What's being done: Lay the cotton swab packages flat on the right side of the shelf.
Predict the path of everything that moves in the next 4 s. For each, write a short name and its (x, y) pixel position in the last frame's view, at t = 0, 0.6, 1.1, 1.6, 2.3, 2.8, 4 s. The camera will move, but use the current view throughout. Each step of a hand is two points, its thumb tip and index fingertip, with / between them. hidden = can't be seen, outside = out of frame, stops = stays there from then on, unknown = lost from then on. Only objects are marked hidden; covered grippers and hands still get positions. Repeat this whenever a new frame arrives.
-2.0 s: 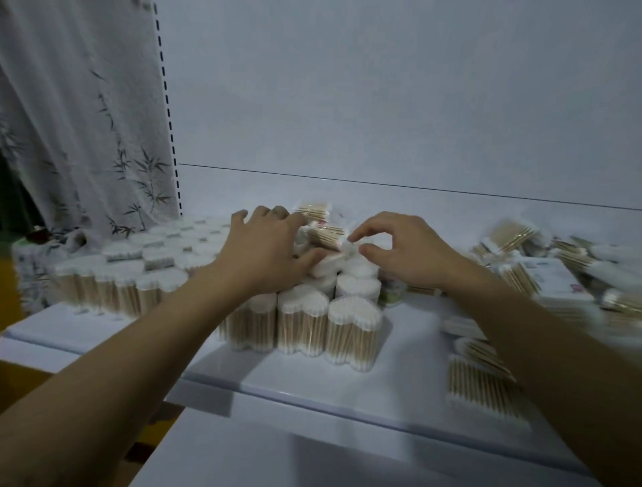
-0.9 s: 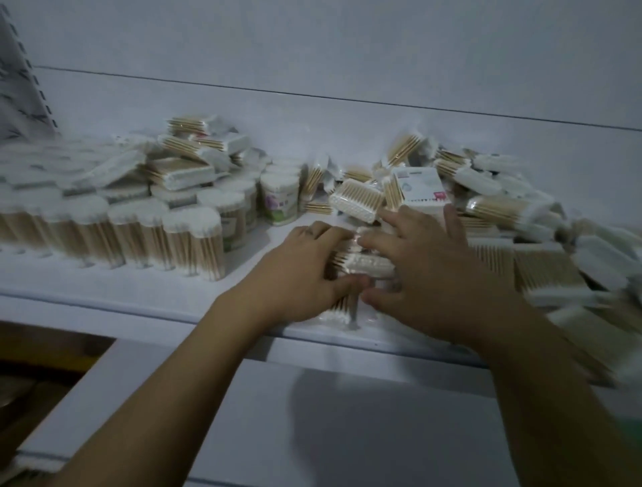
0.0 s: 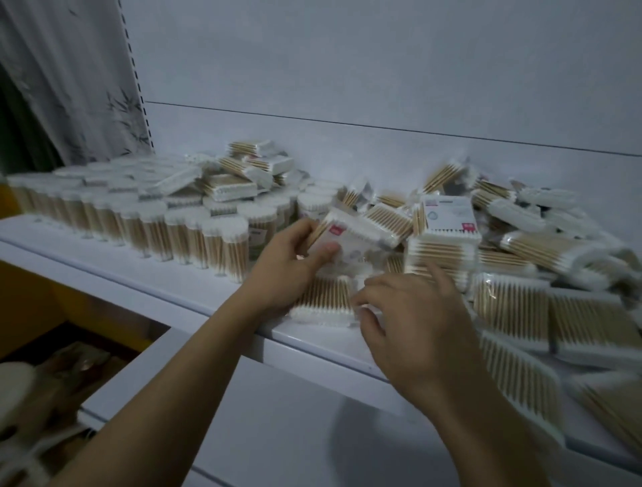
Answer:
flat bag of cotton swabs: (339, 241) (352, 246) (360, 246) (336, 210) (246, 139) (181, 148) (137, 167)
flat bag of cotton swabs: (324, 298) (324, 298) (338, 292) (339, 286) (300, 157) (192, 176) (179, 179)
left hand: (338, 246)/(336, 245) (364, 256)/(351, 230) (372, 270)/(356, 233) (354, 233)/(338, 180) (247, 145)/(235, 116) (177, 154)/(171, 130) (315, 214)/(331, 184)
right hand: (358, 314)/(356, 319) (326, 310)/(332, 275) (343, 297)/(354, 293) (345, 309)/(356, 301) (333, 143)/(331, 155) (215, 148)/(211, 149) (355, 206)/(371, 175)

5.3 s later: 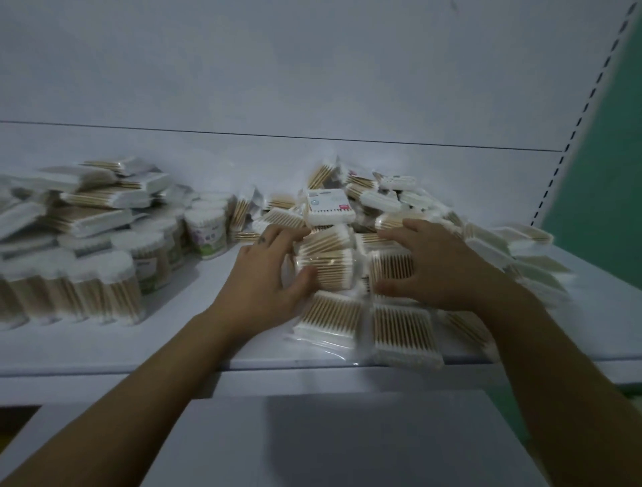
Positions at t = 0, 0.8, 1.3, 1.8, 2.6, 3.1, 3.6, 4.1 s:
flat bag of cotton swabs: (326, 251) (300, 252) (293, 272) (303, 267) (302, 285) stops
flat bag of cotton swabs: (391, 269) (393, 257) (394, 282) (397, 271) stops
heart-shaped cotton swab tub: hidden (359, 255) (321, 253) (320, 195) (236, 210) (208, 250) (207, 257) (207, 257)
left hand: (316, 269)/(310, 229) (290, 245)/(291, 229) (305, 263)/(285, 243) (316, 278)/(281, 260) (223, 247)/(207, 248) (156, 237)/(158, 223) (187, 238)/(206, 215) (209, 236)/(212, 222)
right hand: (369, 284)/(373, 223) (375, 259)/(381, 225) (338, 267)/(334, 223) (325, 193)/(334, 182) (230, 205)/(229, 170) (190, 236)/(186, 219) (237, 240)/(237, 215) (247, 282)/(249, 255)

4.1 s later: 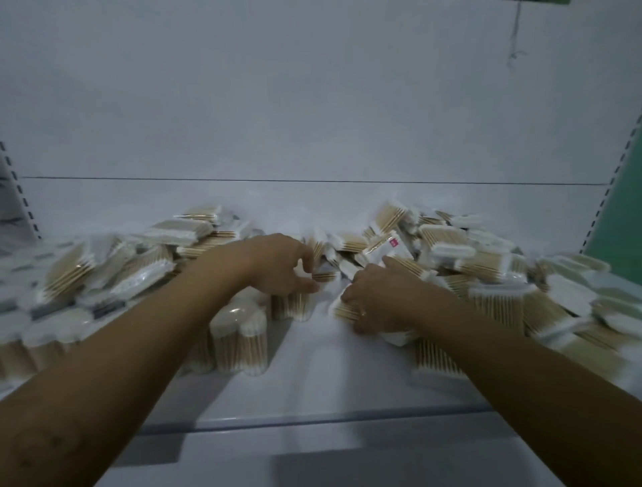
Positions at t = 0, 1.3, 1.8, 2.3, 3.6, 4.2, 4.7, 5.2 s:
cotton swab bag with red-logo label: hidden (340, 219) (323, 167) (292, 181) (318, 196) (325, 210) (329, 234) (322, 249)
cotton swab bag with red-logo label: hidden (318, 261) (318, 261) (321, 263) (339, 273) (358, 200) (373, 213) (376, 216)
left hand: (321, 284)/(313, 268) (333, 230)/(334, 197) (335, 199)/(326, 143) (286, 202)/(312, 162) (307, 202)/(316, 173) (341, 205)/(328, 180) (346, 237)/(338, 221) (335, 248)/(337, 238)
right hand: (349, 324)/(339, 296) (351, 218)/(337, 206) (325, 190)/(324, 136) (324, 274)/(324, 252) (347, 285)/(345, 264) (346, 226)/(356, 195) (375, 222)/(390, 210) (378, 227)/(396, 214)

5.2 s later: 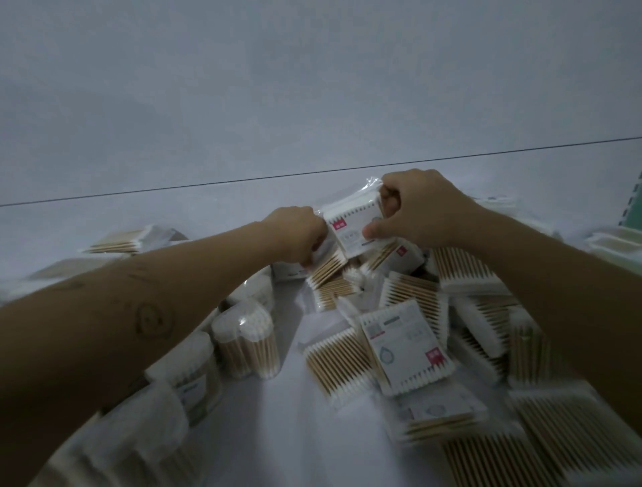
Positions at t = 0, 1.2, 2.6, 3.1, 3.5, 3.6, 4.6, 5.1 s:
cotton swab bag with red-logo label: (355, 222) (308, 223) (296, 231) (303, 263) (294, 276) (294, 275) (292, 276) hidden
cotton swab bag with red-logo label: (327, 268) (327, 268) (350, 243) (355, 245) (355, 245) (356, 246) (330, 164) (306, 226)
left hand: (313, 259)/(315, 246) (318, 206)/(308, 194) (289, 226)/(284, 206) (294, 253)/(295, 238) (287, 250)/(294, 240) (289, 250)/(295, 241) (315, 172)/(297, 134) (289, 231)/(290, 189)
right hand: (361, 233)/(385, 213) (316, 228)/(327, 208) (362, 249)/(359, 238) (366, 248)/(362, 242) (369, 249)/(358, 249) (369, 249)/(359, 250) (337, 190)/(337, 185) (293, 224)/(293, 216)

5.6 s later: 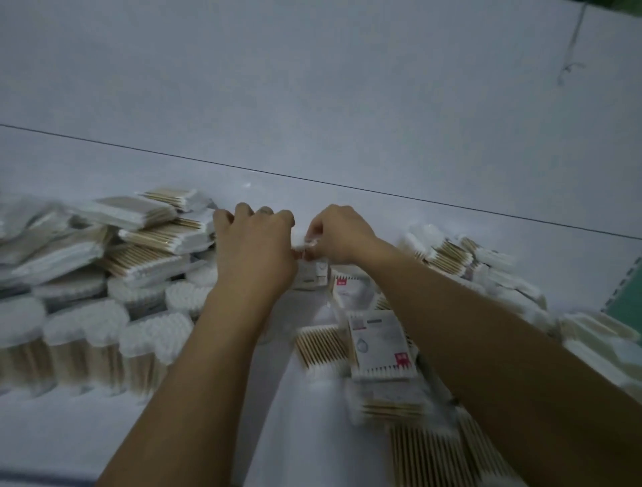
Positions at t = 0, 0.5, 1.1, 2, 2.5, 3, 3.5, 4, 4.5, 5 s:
cotton swab bag with red-logo label: (380, 344) (380, 344) (380, 344) (380, 344) (376, 345) (364, 269) (360, 252) (324, 278) (308, 290) (312, 292)
cotton swab bag with red-logo label: (351, 288) (351, 281) (347, 249) (310, 284) (310, 263) hidden hidden hidden hidden hidden
left hand: (288, 239)/(288, 210) (323, 250)/(328, 219) (310, 257)/(315, 220) (296, 268)/(306, 248) (398, 332)/(373, 301) (365, 258)/(350, 241) (351, 249)/(330, 187) (319, 261)/(326, 244) (306, 270)/(306, 255) (313, 270)/(317, 243)
right hand: (303, 253)/(308, 242) (321, 250)/(319, 244) (357, 245)/(352, 233) (325, 271)/(308, 253) (351, 239)/(342, 222) (374, 241)/(374, 233) (364, 244)/(375, 230) (344, 294)/(344, 267) (345, 306)/(378, 329) (347, 308)/(368, 320)

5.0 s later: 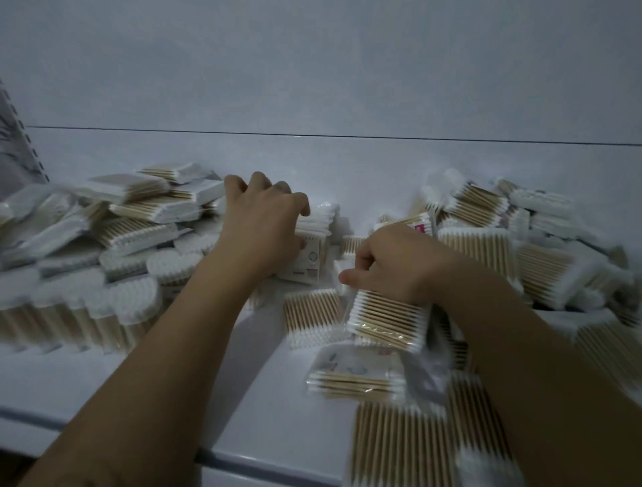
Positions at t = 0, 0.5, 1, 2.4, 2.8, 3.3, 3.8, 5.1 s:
cotton swab bag with red-logo label: (304, 256) (299, 241) hidden hidden hidden hidden hidden hidden
cotton swab bag with red-logo label: (314, 317) (326, 316) (314, 266) (304, 264) (301, 265) (304, 265) hidden hidden
cotton swab bag with red-logo label: (344, 276) (353, 275) (345, 281) (340, 281) (349, 282) (349, 283) (360, 279) (361, 263)
left hand: (304, 232)/(308, 203) (347, 347)/(342, 283) (325, 237)/(330, 234) (299, 233)/(310, 220) (287, 236)/(303, 225) (304, 249)/(311, 219) (359, 295)/(364, 258) (342, 249)/(360, 236)
right hand: (333, 270)/(360, 284) (352, 267)/(353, 260) (356, 262)/(336, 245) (330, 292)/(330, 269) (340, 283)/(359, 288) (339, 281)/(343, 274) (376, 254)/(356, 243) (368, 248)/(361, 234)

